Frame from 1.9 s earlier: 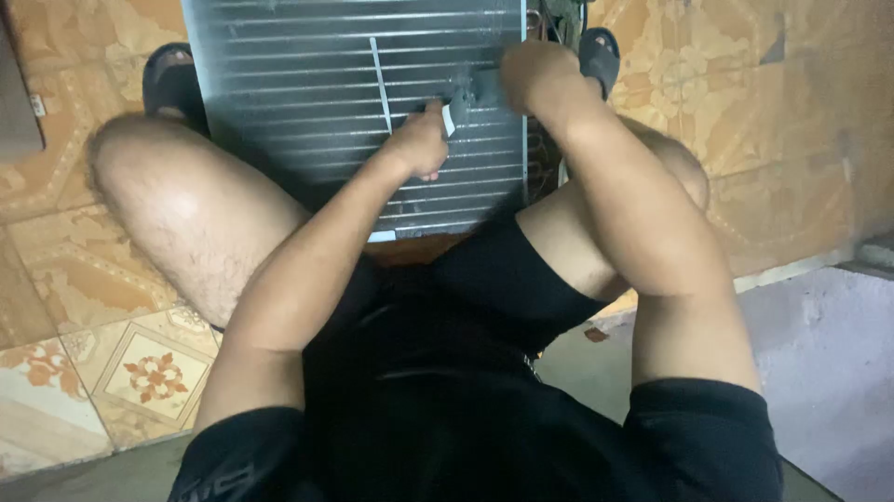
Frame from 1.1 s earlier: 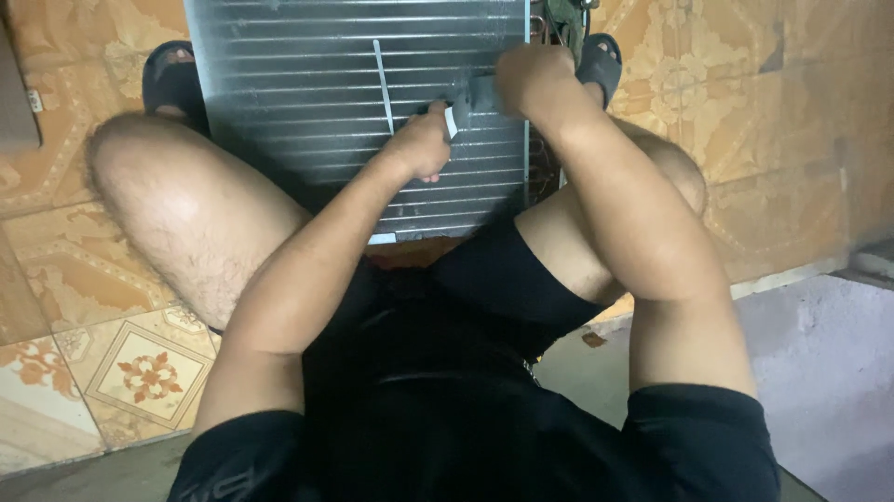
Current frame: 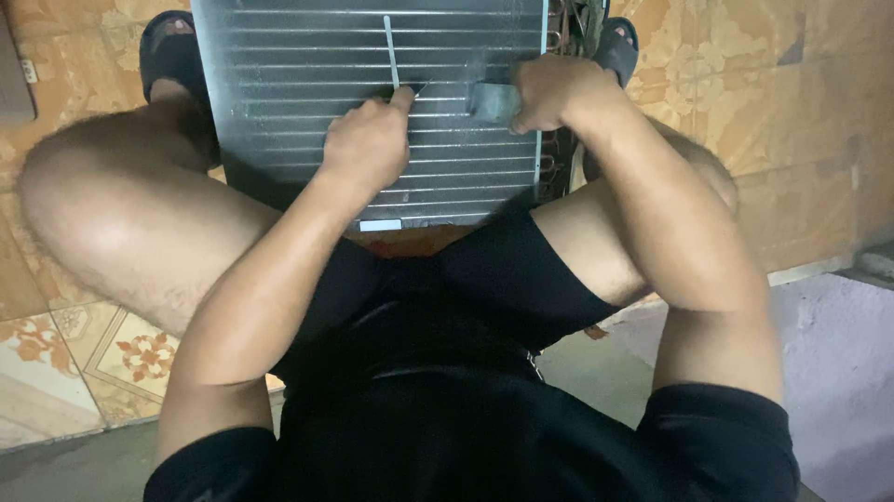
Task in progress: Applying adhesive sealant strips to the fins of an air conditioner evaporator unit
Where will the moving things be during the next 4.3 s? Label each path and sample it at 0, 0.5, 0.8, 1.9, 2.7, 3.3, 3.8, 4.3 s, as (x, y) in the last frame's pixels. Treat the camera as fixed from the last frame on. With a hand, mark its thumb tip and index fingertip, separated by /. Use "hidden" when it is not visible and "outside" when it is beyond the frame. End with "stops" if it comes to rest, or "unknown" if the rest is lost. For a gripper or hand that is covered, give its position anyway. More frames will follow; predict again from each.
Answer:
wide grey bent metal plate: (496, 102) (486, 109) (484, 101) (488, 109) (486, 113) (487, 110) (487, 112) (525, 45)
narrow silver bent metal bracket: (418, 93) (423, 101) (432, 95) (453, 122) (447, 127) (448, 128) (448, 131) (442, 161)
left hand: (389, 126)/(400, 96) (397, 132)/(409, 105) (406, 129)/(413, 105) (433, 139)/(435, 135) (427, 135)/(437, 132) (432, 135)/(435, 138) (417, 150)/(431, 138) (412, 176)/(413, 173)
right hand: (529, 132)/(541, 118) (525, 129)/(513, 90) (518, 115)/(519, 77) (530, 118)/(528, 115) (515, 134)/(528, 113) (513, 133)/(527, 107) (526, 127)/(537, 122) (535, 76)/(583, 72)

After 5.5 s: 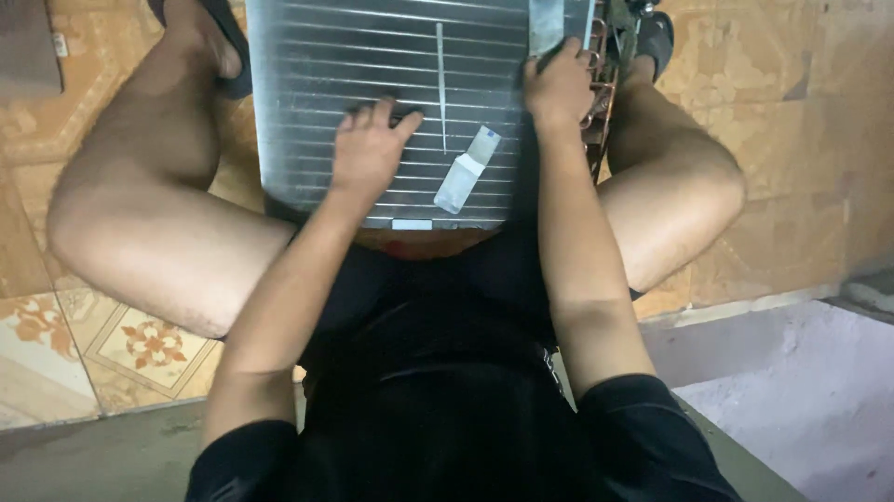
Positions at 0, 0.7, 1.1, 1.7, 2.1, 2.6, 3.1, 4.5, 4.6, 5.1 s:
wide grey bent metal plate: (546, 28) (534, 43) (376, 55) (369, 57) (351, 71) (358, 100) (348, 110) (345, 121) (346, 121) (338, 128)
thin metal tweezers: (441, 86) (427, 89) (166, 62) (199, 126) (202, 125) (206, 121) (208, 120) stops
left hand: (386, 132)/(414, 112) (416, 133)/(412, 89) (248, 96)/(228, 80) (271, 114)/(249, 119) (277, 121)/(264, 104) (281, 118)/(272, 105) (283, 115)/(278, 106) (288, 121)/(287, 110) stops
right hand: (534, 63)/(572, 44) (538, 78)/(540, 62) (389, 61)/(391, 57) (342, 57)/(346, 45) (340, 72)/(341, 52) (329, 101)/(329, 77) (323, 112)/(322, 89) (322, 135)/(319, 95) (320, 134)/(323, 95) (307, 147)/(316, 98)

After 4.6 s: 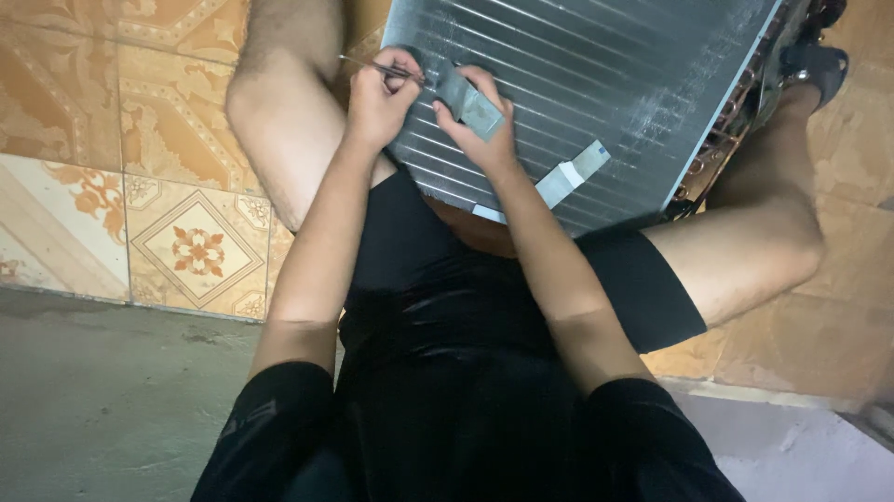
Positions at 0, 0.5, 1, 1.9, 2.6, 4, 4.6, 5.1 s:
wide grey bent metal plate: (469, 103) (463, 108) (468, 100) (464, 103) (471, 100) (486, 88) stops
right hand: (437, 107)/(458, 71) (424, 118)/(453, 73) (443, 111)/(455, 66) (439, 118)/(461, 60) (452, 114)/(456, 68) (480, 101)/(490, 77) (482, 103)/(492, 80) (479, 105)/(494, 84)

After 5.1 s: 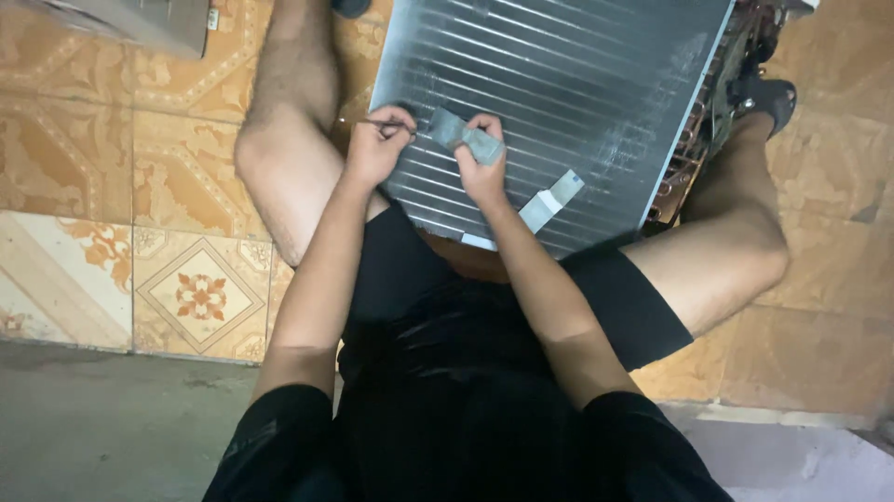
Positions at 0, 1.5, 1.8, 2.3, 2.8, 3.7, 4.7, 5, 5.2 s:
right hand: (461, 146)/(472, 128) (453, 147)/(457, 116) (452, 146)/(456, 115) (452, 145)/(459, 115) (448, 158)/(456, 118) (453, 152)/(461, 120) (452, 150)/(459, 116) (445, 149)/(455, 114) (441, 152)/(452, 116)

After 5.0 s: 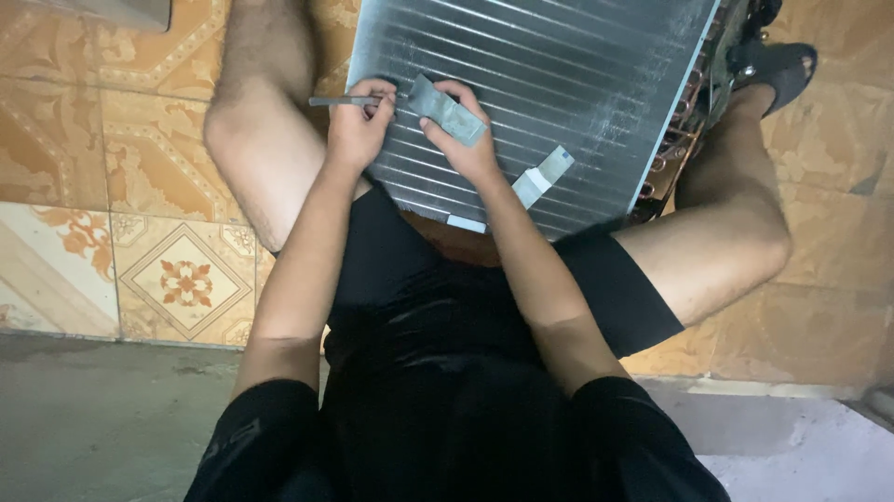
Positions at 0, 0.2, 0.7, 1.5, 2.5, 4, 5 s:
wide grey bent metal plate: (447, 113) (443, 114) (444, 116) (442, 114) (437, 108) (448, 96) (655, 156)
thin metal tweezers: (351, 100) (354, 100) (350, 99) (354, 101) (339, 91) (325, 150) (573, 183)
left hand: (388, 102)/(394, 94) (388, 103)/(393, 96) (386, 103)/(392, 98) (387, 105)/(394, 99) (376, 101)/(377, 82) (325, 164)/(381, 163) (603, 201)/(612, 186)
right hand: (426, 126)/(434, 87) (422, 130)/(431, 89) (421, 129)/(428, 89) (421, 127)/(427, 88) (417, 118)/(427, 90) (424, 97)/(435, 72) (657, 174)/(668, 156)

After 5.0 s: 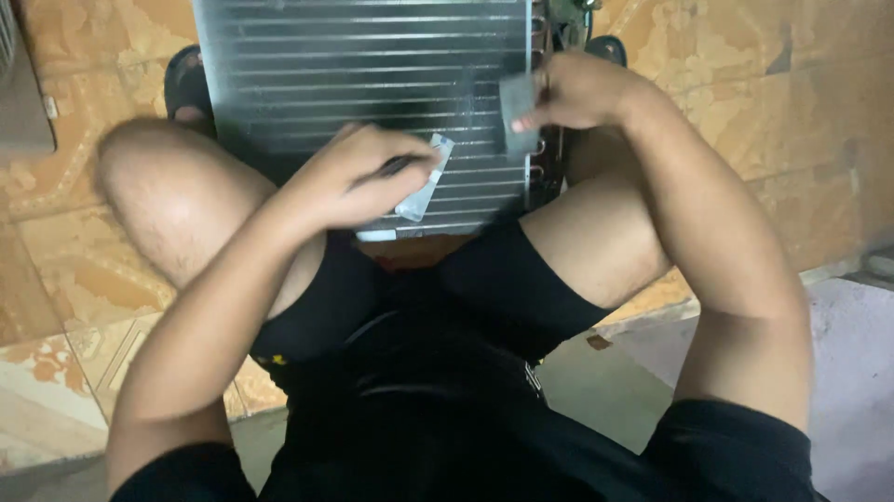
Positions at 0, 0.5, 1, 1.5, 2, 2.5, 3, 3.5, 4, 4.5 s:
wide grey bent metal plate: (518, 112) (518, 91) (512, 64) (498, 53) (491, 61) (489, 63) (487, 66) (475, 75) stops
thin metal tweezers: (393, 167) hidden hidden hidden (431, 101) (423, 95) (432, 102) stops
left hand: (425, 174)/(438, 157) (424, 152)/(427, 150) (446, 152)/(441, 142) (424, 143)/(441, 135) (440, 109)/(453, 91) (434, 101)/(442, 82) (441, 108)/(453, 93) stops
right hand: (524, 127)/(533, 107) (535, 101)/(520, 81) (534, 81)/(519, 57) (540, 76)/(502, 62) (512, 55)/(509, 43) unknown

